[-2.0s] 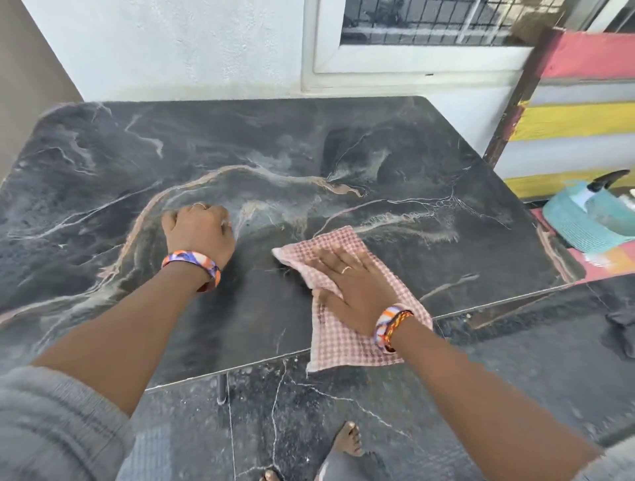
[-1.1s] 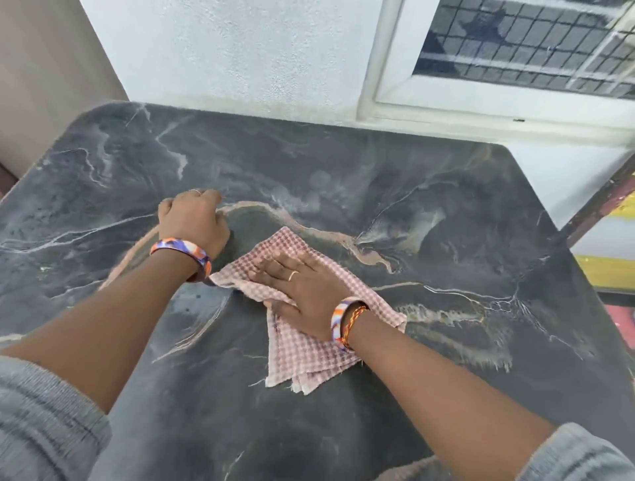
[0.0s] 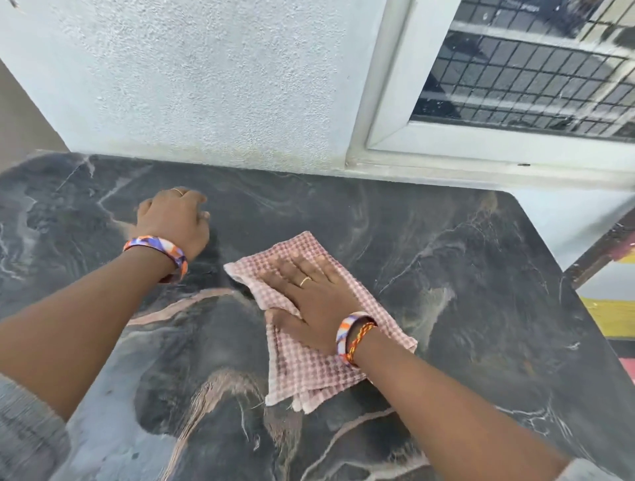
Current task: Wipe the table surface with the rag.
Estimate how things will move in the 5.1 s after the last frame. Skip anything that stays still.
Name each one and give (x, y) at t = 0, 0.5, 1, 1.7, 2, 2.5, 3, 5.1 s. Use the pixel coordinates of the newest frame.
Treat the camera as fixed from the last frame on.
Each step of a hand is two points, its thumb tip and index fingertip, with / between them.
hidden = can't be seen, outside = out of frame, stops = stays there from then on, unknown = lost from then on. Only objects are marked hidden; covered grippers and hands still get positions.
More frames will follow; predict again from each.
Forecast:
red and white checkered rag: (313, 322) (403, 222) (271, 214) (97, 190) (53, 182) (32, 232) (178, 290) outside
left hand: (200, 213)/(197, 198) (220, 192)/(216, 179) (162, 187)/(163, 174) outside outside outside (35, 289)/(41, 266) outside
right hand: (270, 305)/(264, 267) (382, 190)/(400, 176) (240, 189)/(246, 167) (44, 177)/(50, 151) outside/(1, 149) outside (118, 276)/(140, 236) outside

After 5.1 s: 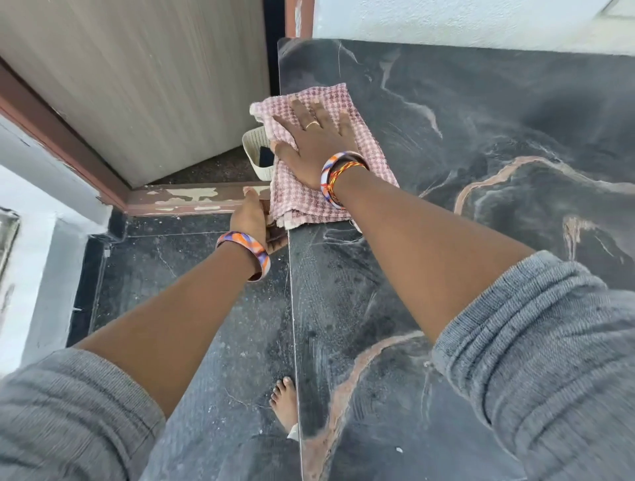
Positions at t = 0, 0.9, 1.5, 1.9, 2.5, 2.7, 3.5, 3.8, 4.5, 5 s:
red and white checkered rag: (319, 159) (347, 380) (473, 446) (588, 471) (457, 439) (544, 408) outside outside outside outside
left hand: (243, 186)/(276, 203) (240, 336)/(247, 323) (376, 435)/(340, 356) (423, 409)/(408, 355) (518, 284)/(492, 251) (568, 278)/(543, 254) outside outside outside outside
right hand: (278, 139)/(277, 110) (282, 373)/(280, 319) outside/(441, 423) (541, 467)/(547, 409) (417, 389)/(434, 329) (535, 354)/(557, 315) outside outside outside outside

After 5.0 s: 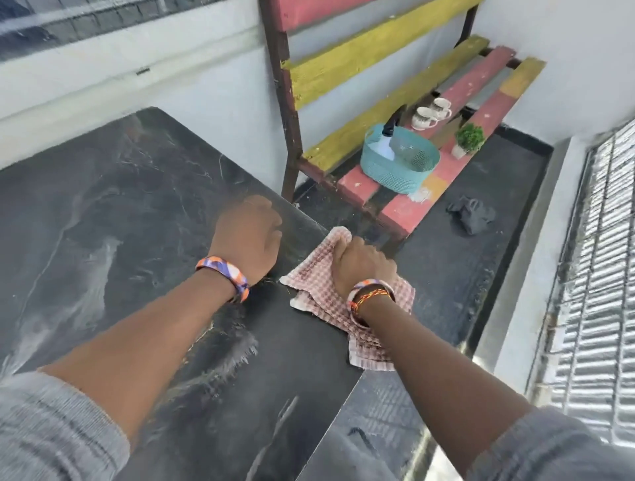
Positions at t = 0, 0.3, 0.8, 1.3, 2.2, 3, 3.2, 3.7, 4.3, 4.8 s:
red and white checkered rag: (347, 296) (313, 251) (249, 201) (175, 156) (36, 205) (100, 193) (175, 169) (210, 197) (6, 349) (169, 312)
left hand: (273, 232)/(275, 222) (245, 202)/(244, 193) (162, 177)/(157, 167) (92, 158)/(84, 149) outside outside (12, 204)/(25, 210) (13, 234)/(21, 239) outside (48, 308)/(64, 288)
right hand: (341, 234)/(351, 251) (300, 191)/(302, 223) (230, 148)/(238, 175) (167, 130)/(172, 111) outside (46, 183)/(39, 161) (138, 151)/(139, 132) (173, 182)/(178, 158) outside (124, 305)/(111, 269)

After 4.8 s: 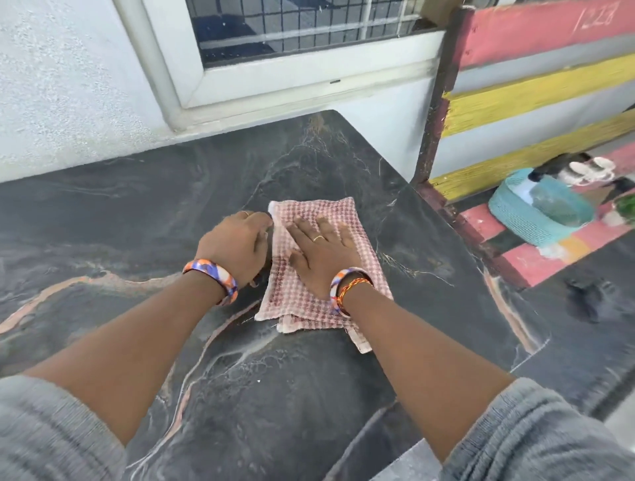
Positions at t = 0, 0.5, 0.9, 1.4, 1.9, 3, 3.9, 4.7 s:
red and white checkered rag: (319, 268) (483, 332) (419, 394) outside (228, 460) (205, 183) outside outside
left hand: (259, 229)/(265, 220) (314, 290)/(317, 283) (224, 394)/(231, 355) outside/(84, 433) (34, 426)/(42, 392) (81, 191)/(66, 175) outside outside
right hand: (295, 249)/(290, 219) (480, 297)/(491, 270) (396, 380)/(401, 333) outside (182, 427)/(196, 366) (178, 158)/(195, 134) outside outside

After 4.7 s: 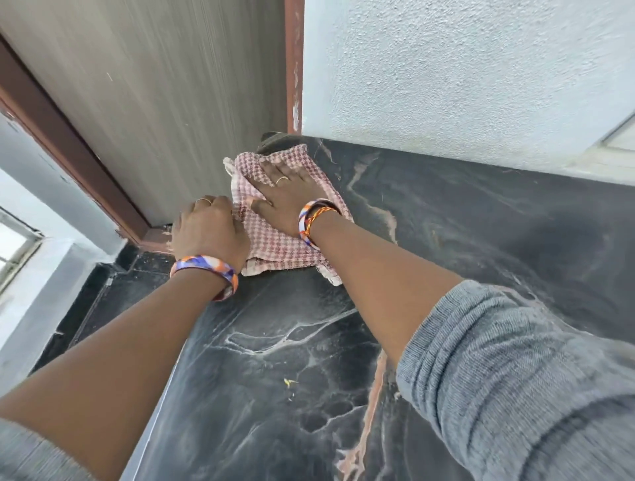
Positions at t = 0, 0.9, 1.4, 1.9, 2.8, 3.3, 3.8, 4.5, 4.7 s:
red and white checkered rag: (286, 211) (562, 388) outside outside outside (240, 307) (341, 213) (574, 329) (545, 387)
left hand: (229, 221)/(225, 210) (447, 327)/(442, 304) outside/(509, 455) outside/(173, 458) (100, 347)/(139, 413) (170, 254)/(192, 284) (284, 205)/(269, 208) (394, 243)/(376, 239) (380, 271)/(364, 262)
right hand: (253, 197)/(248, 172) (557, 341)/(581, 310) outside outside outside/(133, 445) (207, 270)/(220, 231) (326, 180)/(333, 156) (564, 280)/(588, 266) (532, 333)/(562, 311)

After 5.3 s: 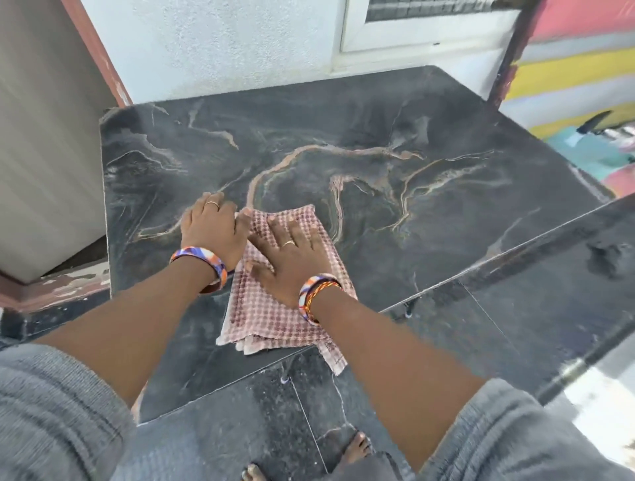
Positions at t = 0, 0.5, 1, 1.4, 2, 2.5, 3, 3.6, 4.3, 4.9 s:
red and white checkered rag: (286, 283) (434, 249) (530, 206) (544, 194) (444, 110) (420, 104) (474, 163) (511, 234) outside outside
left hand: (241, 211)/(230, 213) (389, 177)/(369, 179) (456, 142)/(439, 148) (466, 109)/(451, 114) (423, 80)/(409, 86) (426, 75)/(401, 84) (456, 128)/(435, 124) (471, 163)/(456, 194) outside outside
right hand: (252, 261)/(250, 228) (415, 226)/(411, 201) (523, 177)/(532, 164) (553, 159)/(579, 165) (441, 84)/(454, 77) (407, 93)/(394, 82) (454, 154)/(437, 137) (504, 233)/(482, 227) outside/(610, 90) outside

